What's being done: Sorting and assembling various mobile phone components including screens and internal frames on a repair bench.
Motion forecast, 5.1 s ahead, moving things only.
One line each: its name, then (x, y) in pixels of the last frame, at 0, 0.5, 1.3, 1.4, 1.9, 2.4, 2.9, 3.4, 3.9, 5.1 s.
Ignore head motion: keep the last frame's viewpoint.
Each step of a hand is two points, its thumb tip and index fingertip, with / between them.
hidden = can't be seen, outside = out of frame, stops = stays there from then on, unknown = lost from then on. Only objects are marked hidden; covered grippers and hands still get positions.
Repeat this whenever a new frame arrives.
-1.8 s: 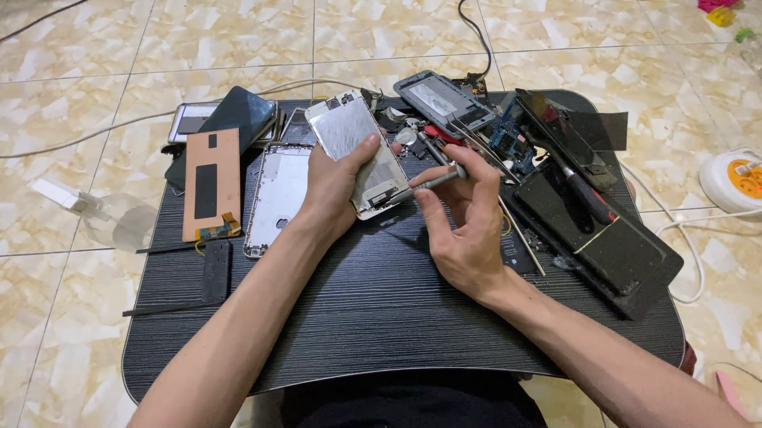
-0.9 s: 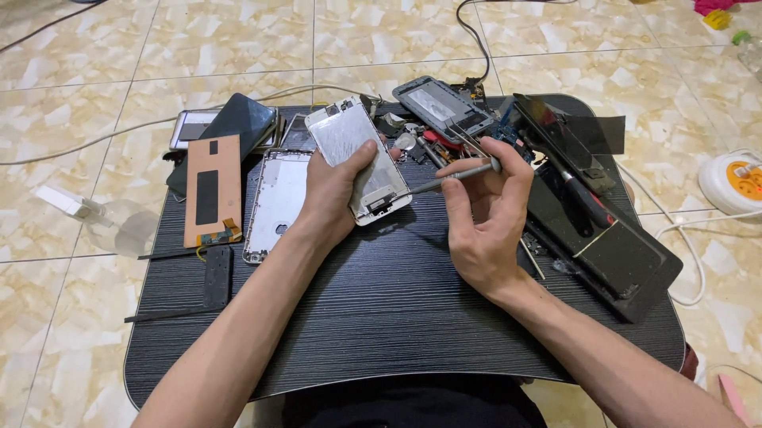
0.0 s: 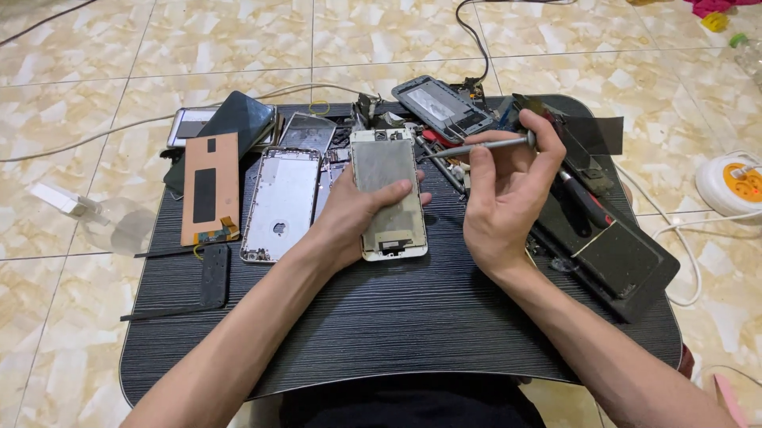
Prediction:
gray precision screwdriver: (479, 147) (456, 121) (464, 120) (463, 121) (456, 123) (453, 124) (445, 130) stops
left hand: (429, 186)/(408, 165) (406, 162)/(404, 162) (408, 155)/(405, 160) (412, 159)/(407, 162) (415, 160)/(407, 164) (417, 163)/(408, 164) (426, 172)/(404, 164) (424, 173)/(399, 164) (421, 173)/(393, 163) (411, 177)/(390, 163)
right hand: (479, 147)/(526, 113) (462, 118)/(502, 83) (469, 119)/(510, 87) (468, 120)/(510, 87) (463, 122)/(502, 88) (457, 122)/(496, 88) (450, 127)/(486, 87) (446, 129)/(479, 88) (446, 128)/(479, 89) (445, 130)/(483, 84)

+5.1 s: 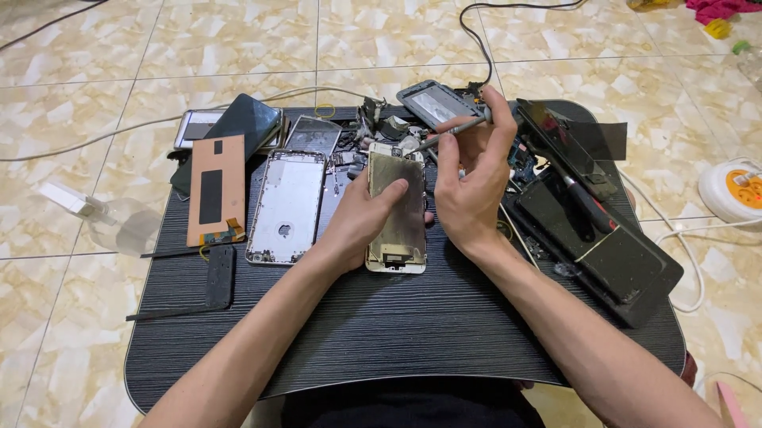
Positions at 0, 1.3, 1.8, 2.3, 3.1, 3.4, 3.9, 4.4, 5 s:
left hand: (416, 181)/(395, 167) (410, 187)/(407, 177) (403, 199)/(410, 169) (406, 198)/(415, 173) (397, 195)/(409, 169) (399, 197)/(411, 169) (396, 196)/(404, 171) (401, 197)/(412, 169) (409, 203)/(417, 173)
right hand: (451, 136)/(489, 90) (450, 128)/(504, 87) (443, 134)/(497, 96) (440, 131)/(488, 96) (441, 135)/(482, 93) (435, 130)/(480, 88) (437, 135)/(475, 103) (434, 137)/(487, 98) (435, 132)/(489, 94)

